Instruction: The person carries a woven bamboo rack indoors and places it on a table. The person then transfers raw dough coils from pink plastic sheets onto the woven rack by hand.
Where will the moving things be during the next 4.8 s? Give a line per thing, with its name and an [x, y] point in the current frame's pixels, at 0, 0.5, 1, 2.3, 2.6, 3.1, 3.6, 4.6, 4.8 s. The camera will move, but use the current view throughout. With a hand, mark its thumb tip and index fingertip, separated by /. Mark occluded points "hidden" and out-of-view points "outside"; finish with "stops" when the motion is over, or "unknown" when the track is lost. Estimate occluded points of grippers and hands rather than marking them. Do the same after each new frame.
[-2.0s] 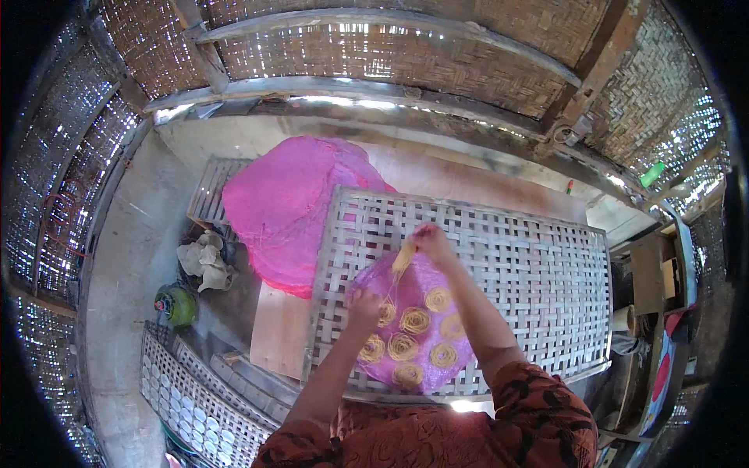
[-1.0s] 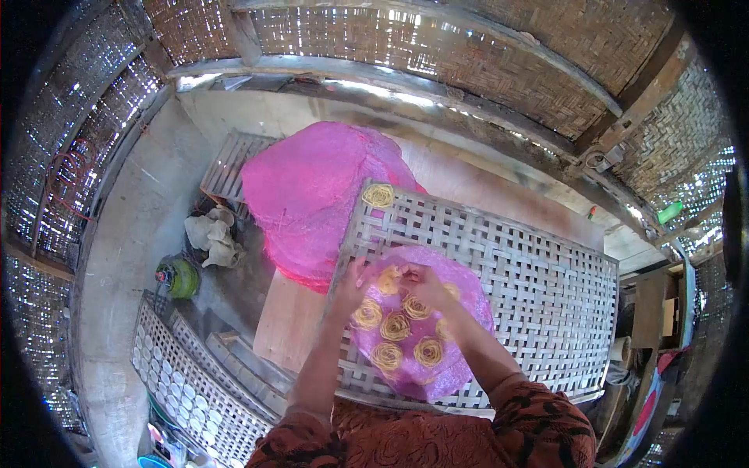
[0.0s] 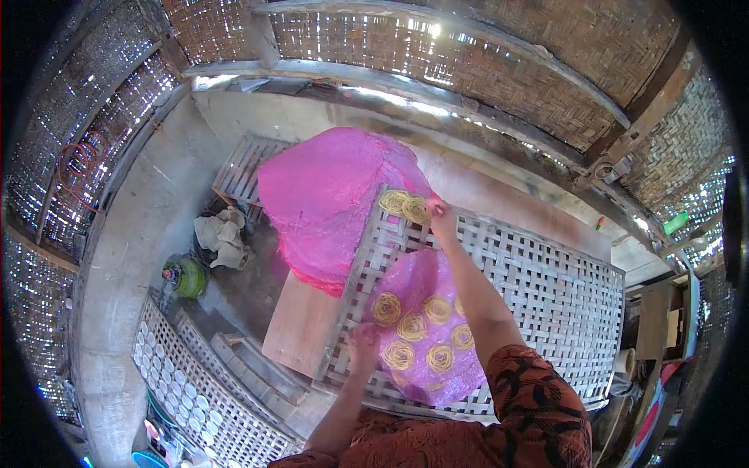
pink plastic sheet: [424, 325] [433, 324] [388, 300] [386, 302] [399, 293] [384, 296] [396, 293] [390, 289] [419, 307]
yellow dough coil: [386, 309] [390, 304] [450, 230] [437, 216] stops
yellow dough coil: [412, 326] [412, 326] [412, 326] [459, 223] stops
yellow dough coil: [399, 355] [399, 355] [399, 355] [399, 355] [460, 273] [487, 230] [480, 229] stops
yellow dough coil: [438, 309] [438, 309] [438, 309] [438, 309] [438, 309] [438, 309] [473, 286] [501, 233] [501, 233]
yellow dough coil: [440, 357] [440, 357] [440, 357] [440, 357] [440, 357] [440, 357] [460, 320] [490, 252] [491, 251]
yellow dough coil: [463, 337] [463, 337] [463, 337] [463, 337] [463, 337] [463, 337] [463, 337] [463, 337] [479, 312]
left hand: [379, 335]/[368, 324] [377, 327]/[370, 317] [333, 310]/[333, 305] [352, 328]/[350, 318] [384, 318]/[381, 302] [360, 350]/[360, 340] [391, 336]/[389, 323] [371, 323]/[369, 311] [416, 316]/[425, 302]
right hand: [427, 209]/[425, 204] [380, 311]/[388, 302] [450, 226]/[448, 224] [459, 226]/[460, 221] [406, 289]/[404, 282] [494, 226]/[493, 221] [474, 278]/[471, 276] [480, 251]/[478, 244] [431, 289]/[425, 278]

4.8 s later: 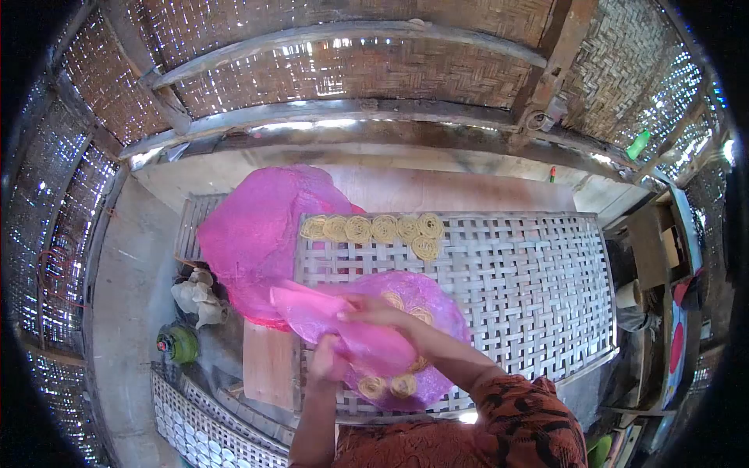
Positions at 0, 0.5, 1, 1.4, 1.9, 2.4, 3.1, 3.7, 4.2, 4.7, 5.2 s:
pink plastic sheet: [345, 328] [336, 332] [352, 295] [259, 257] stops
yellow dough coil: [389, 308] [447, 240] stops
yellow dough coil: [354, 304] [354, 304] [420, 251] [458, 218] [451, 225] stops
yellow dough coil: [392, 302] [392, 302] [392, 302] [392, 302] [384, 306] [438, 285] [467, 244] stops
yellow dough coil: hidden hidden hidden [359, 323] [359, 323] [360, 330] [427, 286] [474, 226] stops
yellow dough coil: [419, 317] [419, 317] [419, 317] [419, 317] [419, 317] [419, 317] [419, 317] [419, 317] [423, 314] [456, 262] [456, 263]
yellow dough coil: hidden hidden hidden [385, 338] [385, 338] [385, 338] hidden hidden hidden [379, 320] [470, 297]
yellow dough coil: hidden hidden hidden [359, 355] [359, 355] [359, 355] [374, 346] [387, 338] [389, 351] [381, 335] [388, 283]
left hand: [336, 340]/[345, 323] [308, 363]/[312, 353] [340, 318]/[349, 303] [239, 271]/[245, 260] [276, 304]/[259, 298] [357, 332]/[353, 319] [423, 310]/[426, 297] [388, 338]/[381, 324] [387, 351]/[381, 344] [376, 321]/[372, 316] [383, 278]/[383, 274]
right hand: [346, 310]/[342, 299] [454, 236]/[451, 231] [381, 292]/[375, 286] [463, 216]/[461, 211] [378, 317]/[386, 307] [444, 283]/[444, 282] [443, 275]/[434, 277] [459, 262]/[458, 249] [434, 310]/[436, 306] [466, 261]/[468, 256] [476, 291]/[473, 286]

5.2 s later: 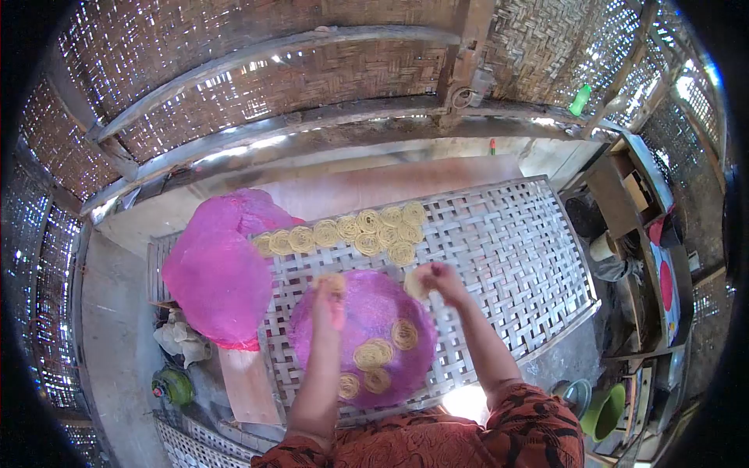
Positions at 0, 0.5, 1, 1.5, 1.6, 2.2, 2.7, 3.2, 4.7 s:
pink plastic sheet: [365, 339] [365, 339] [365, 339] [365, 339] [365, 339] [365, 339] [365, 339] [365, 339] [342, 324]
yellow dough coil: [417, 283] [424, 251] [424, 251] [424, 251] [424, 251] [424, 251] [424, 251] hidden hidden
yellow dough coil: [331, 284] [391, 283] [430, 228] stops
yellow dough coil: [404, 335] [404, 335] [404, 335] [408, 341] [420, 325] [439, 245] stops
yellow dough coil: [369, 356] [369, 356] [376, 354] [386, 359] [388, 366] [380, 314] [416, 288] [415, 271] [413, 276]
yellow dough coil: [382, 350] hidden hidden hidden hidden [385, 299] [381, 307] [376, 311] [439, 272]
yellow dough coil: [377, 379] [377, 379] [377, 379] [377, 379] [377, 379] [382, 337] [400, 324] [412, 297] [412, 297]
yellow dough coil: [348, 385] [348, 385] [348, 385] [348, 385] [348, 385] [348, 385] [348, 385] [348, 385] [417, 309]
left hand: [326, 281]/[326, 277] [382, 282]/[382, 275] [373, 343]/[368, 330] [385, 363]/[380, 358] [382, 368]/[378, 363] [384, 294]/[382, 291] [376, 310]/[379, 298] [381, 303]/[382, 296] [327, 372]/[317, 362]
right hand: [420, 276]/[417, 271] [419, 261]/[421, 248] [439, 226]/[436, 222] [412, 328]/[405, 321] [427, 314]/[424, 310] [438, 253]/[441, 243] [430, 277]/[426, 277] [425, 265]/[427, 259] [425, 310]/[424, 306]

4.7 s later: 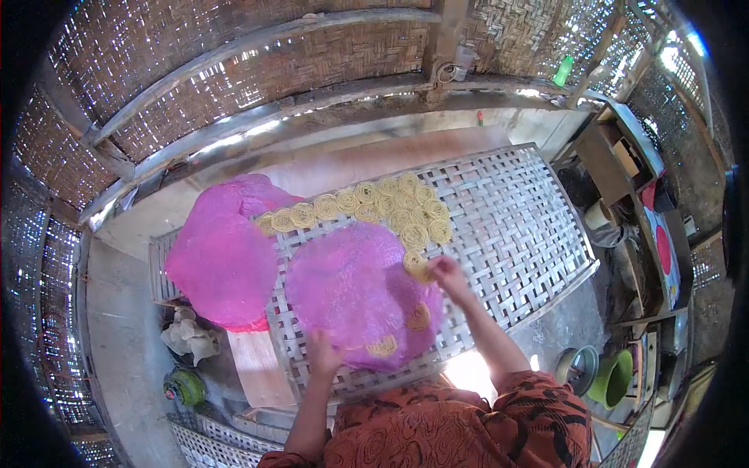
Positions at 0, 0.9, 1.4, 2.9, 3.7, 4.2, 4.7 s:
pink plastic sheet: [349, 292] [237, 288] [227, 285] stops
yellow dough coil: hidden [402, 287] [395, 292] [433, 274] hidden hidden hidden
yellow dough coil: hidden [371, 275] [371, 275] [354, 304] [453, 252] stops
yellow dough coil: hidden [335, 282] [335, 282] [316, 302] [316, 296] [253, 293] [370, 322]
yellow dough coil: hidden [408, 352] [408, 352] [408, 352] [408, 352] [426, 343] [463, 279]
left hand: [338, 341]/[327, 332] [176, 288]/[172, 285] [282, 309]/[276, 298] [313, 305]/[307, 291] [320, 302]/[319, 295] [239, 293]/[240, 286] [358, 318]/[360, 314]
right hand: [428, 269]/[427, 265] [415, 291]/[418, 280] [397, 300]/[400, 290] [359, 306]/[354, 299] [431, 288]/[424, 272] [431, 317]/[430, 313] [466, 275]/[468, 267]

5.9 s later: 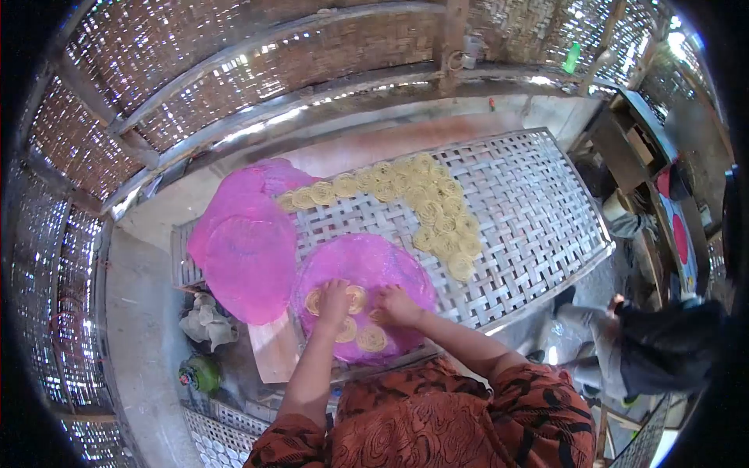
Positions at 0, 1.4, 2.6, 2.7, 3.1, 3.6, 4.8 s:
pink plastic sheet: [364, 296] [364, 296] [364, 296] [364, 296] [364, 296] [364, 296] [379, 299]
yellow dough coil: [316, 301] [325, 298] [506, 253] [507, 251] [496, 251] [496, 251] hidden
yellow dough coil: [352, 300] [486, 234] [488, 232] [488, 232] hidden hidden hidden
yellow dough coil: [371, 338] [371, 338] [371, 338] [371, 338] [371, 338] [424, 304] hidden
yellow dough coil: [344, 330] [344, 330] [325, 330] [325, 330] [329, 330] [322, 350] [468, 191]
left hand: [348, 296]/[347, 283] [315, 308]/[313, 297] [321, 322]/[320, 318] [320, 321]/[319, 318] [326, 328]/[325, 324] [314, 345]/[313, 341] [341, 276]/[327, 263]
right hand: [380, 316]/[379, 304] [492, 229]/[494, 222] [506, 243]/[505, 241] [512, 243]/[509, 241] [408, 314]/[400, 307] [431, 303]/[431, 302] [478, 178]/[474, 173]

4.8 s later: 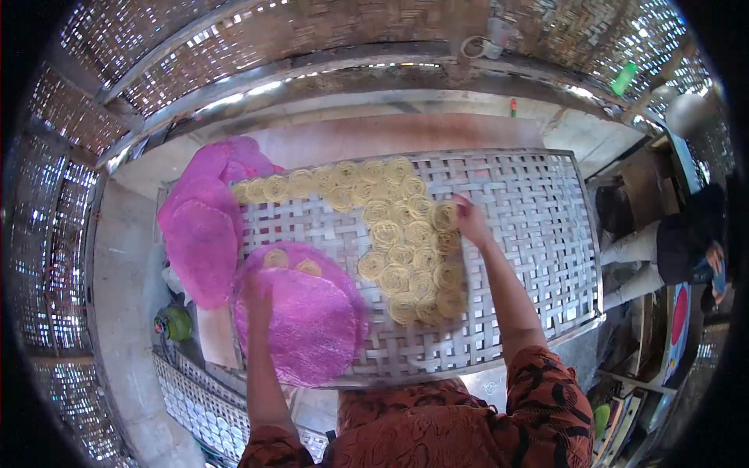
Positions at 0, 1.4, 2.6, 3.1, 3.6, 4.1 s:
pink plastic sheet: [304, 322] [287, 308] [302, 310] stops
yellow dough coil: [308, 269] [308, 269] [308, 269] [308, 269] [283, 302] [447, 173]
yellow dough coil: [275, 260] hidden [252, 292] [253, 293] [246, 299] [302, 251]
left hand: [274, 287]/[263, 271] [225, 280]/[223, 277] [247, 298]/[244, 285] [250, 290]/[247, 279] [235, 299]/[237, 292] [292, 243]/[297, 233]
right hand: [456, 208]/[454, 199] [416, 165]/[416, 161] [400, 190]/[405, 185] [415, 188]/[421, 176] [279, 295]/[272, 290] [444, 170]/[443, 161]

